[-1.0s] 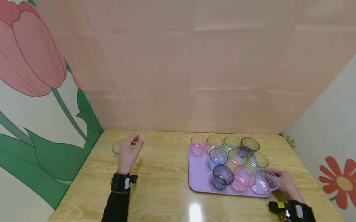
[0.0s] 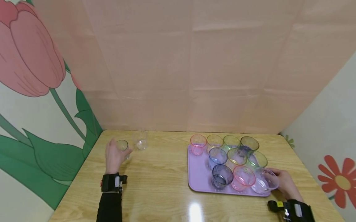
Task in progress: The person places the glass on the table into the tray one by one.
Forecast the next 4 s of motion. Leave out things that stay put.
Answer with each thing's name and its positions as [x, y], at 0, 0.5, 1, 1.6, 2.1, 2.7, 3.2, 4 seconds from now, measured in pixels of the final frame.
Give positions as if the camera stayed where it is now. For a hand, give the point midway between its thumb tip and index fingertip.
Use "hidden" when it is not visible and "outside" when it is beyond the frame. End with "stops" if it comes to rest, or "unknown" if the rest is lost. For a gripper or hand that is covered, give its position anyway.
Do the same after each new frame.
blue-gray tinted glass: [122, 149] [121, 150] [122, 150] [122, 148] [132, 144] [151, 144] [173, 149] [193, 158]
left hand: [132, 143] [129, 148] [130, 148] [133, 145] [144, 140] [163, 141] [184, 146] [203, 157]

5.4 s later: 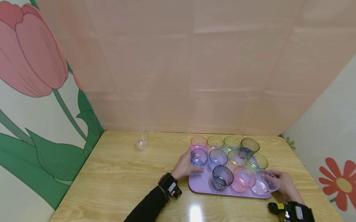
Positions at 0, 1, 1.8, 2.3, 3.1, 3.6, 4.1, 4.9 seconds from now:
clear colorless glass: [142, 141] [142, 141] [142, 141] [142, 140] [142, 138] [142, 139] [146, 143] [156, 143]
left hand: [206, 157] [202, 159] [177, 141] [162, 133] [152, 137] [152, 137] [156, 134] [170, 139]

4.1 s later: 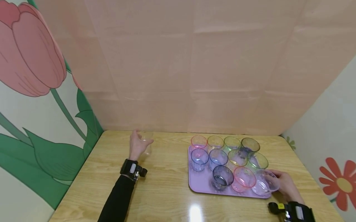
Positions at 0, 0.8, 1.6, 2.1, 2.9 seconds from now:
clear colorless glass: [146, 142] [156, 143] [177, 161] [188, 170] [199, 176]
left hand: [156, 134] [170, 139] [193, 162] [201, 173] [209, 180]

